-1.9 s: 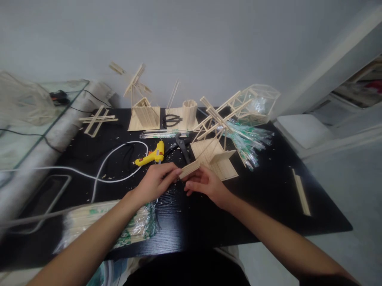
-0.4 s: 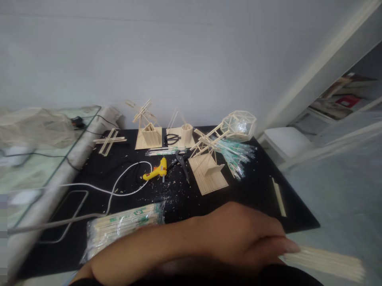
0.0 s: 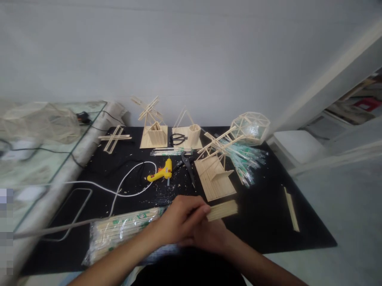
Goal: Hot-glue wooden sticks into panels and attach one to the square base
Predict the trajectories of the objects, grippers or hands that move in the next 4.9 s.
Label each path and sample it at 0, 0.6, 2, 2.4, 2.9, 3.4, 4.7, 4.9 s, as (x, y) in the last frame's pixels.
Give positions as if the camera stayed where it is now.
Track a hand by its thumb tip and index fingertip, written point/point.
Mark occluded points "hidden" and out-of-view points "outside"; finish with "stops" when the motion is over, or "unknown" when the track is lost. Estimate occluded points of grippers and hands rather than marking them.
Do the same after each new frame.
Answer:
small flat wooden stick panel: (221, 211) (195, 201) stops
pair of short wooden sticks: hidden hidden hidden hidden hidden (181, 123) (198, 200) (195, 201)
left hand: (209, 208)/(202, 223) (191, 199)/(185, 209) (192, 129)/(197, 131) (195, 127)/(197, 129) (193, 128)/(195, 129) (186, 123)/(185, 122) (185, 199)/(185, 198) (187, 203)/(189, 200)
right hand: (197, 199)/(183, 214) (209, 202)/(208, 205) (208, 205)/(225, 213) (209, 205)/(225, 212) (210, 202)/(226, 210) (212, 200)/(225, 209) (202, 202)/(204, 203) (201, 203)/(203, 204)

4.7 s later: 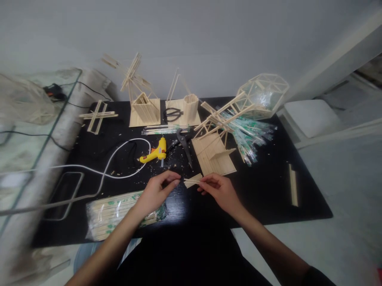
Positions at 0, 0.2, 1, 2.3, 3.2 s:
pair of short wooden sticks: (193, 181) (191, 182) (191, 179) (186, 176) hidden
right hand: (198, 184)/(200, 184) (196, 185)/(199, 185) (194, 183)/(196, 178) (201, 183)/(199, 176) (199, 181)/(197, 174)

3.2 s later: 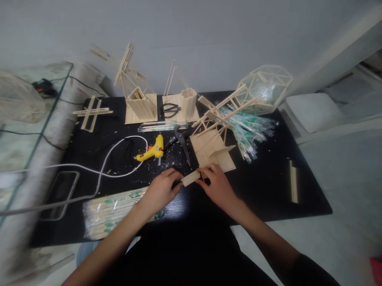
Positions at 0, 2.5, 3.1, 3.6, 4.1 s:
small flat wooden stick panel: (190, 178) (190, 178) (186, 181) (190, 190) (191, 192)
right hand: (197, 179)/(195, 171) (203, 184)/(197, 174) (193, 178)/(185, 179) (197, 186)/(193, 188) (200, 187)/(193, 189)

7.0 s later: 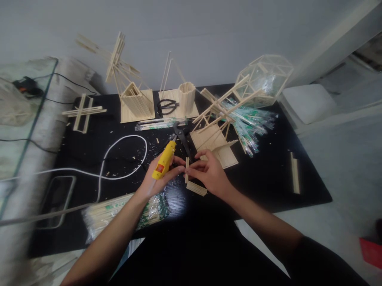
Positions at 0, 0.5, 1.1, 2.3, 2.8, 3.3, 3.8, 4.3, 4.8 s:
yellow hot glue gun: (165, 160) (161, 157) (161, 157) (152, 155) (148, 152) (150, 153) (153, 153) (162, 159) (162, 163)
left hand: (185, 170)/(182, 163) (182, 167)/(173, 165) (182, 170)/(171, 167) (165, 154)/(166, 163) (161, 153)/(165, 160) (163, 153)/(166, 161) (165, 155)/(166, 162) (170, 163)/(169, 168) (167, 171)/(164, 172)
right hand: (184, 169)/(196, 159) (180, 188)/(183, 160) (181, 190)/(178, 159) (188, 188)/(186, 170) (188, 185)/(185, 169) (187, 185)/(183, 168) (192, 186)/(186, 170) (190, 184)/(185, 166) (193, 181)/(189, 174)

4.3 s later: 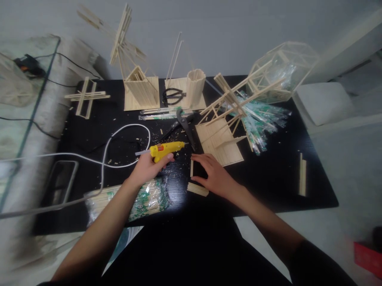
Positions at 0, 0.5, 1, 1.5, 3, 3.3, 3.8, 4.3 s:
yellow hot glue gun: (165, 150) (165, 154) (167, 162) (163, 155) (170, 157) (169, 157) (162, 168) (165, 168)
left hand: (173, 154)/(172, 160) (170, 162)/(166, 163) (172, 167)/(167, 171) (172, 161)/(168, 161) (179, 167)/(176, 165) (179, 165)/(176, 164) (164, 174)/(157, 179) (171, 173)/(162, 177)
right hand: (192, 177)/(188, 159) (196, 175)/(192, 168) (192, 179)/(189, 173) (198, 170)/(190, 170) (197, 168)/(190, 172) (197, 168)/(191, 172) (197, 168)/(193, 174) (197, 168)/(193, 174)

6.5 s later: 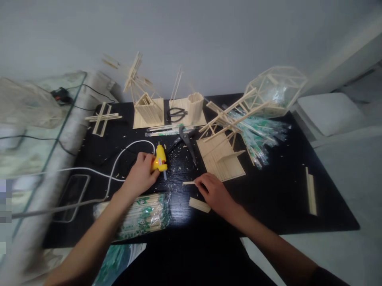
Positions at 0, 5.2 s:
yellow hot glue gun: (159, 160) (147, 173)
left hand: (157, 169)/(157, 161) (190, 242)/(197, 235)

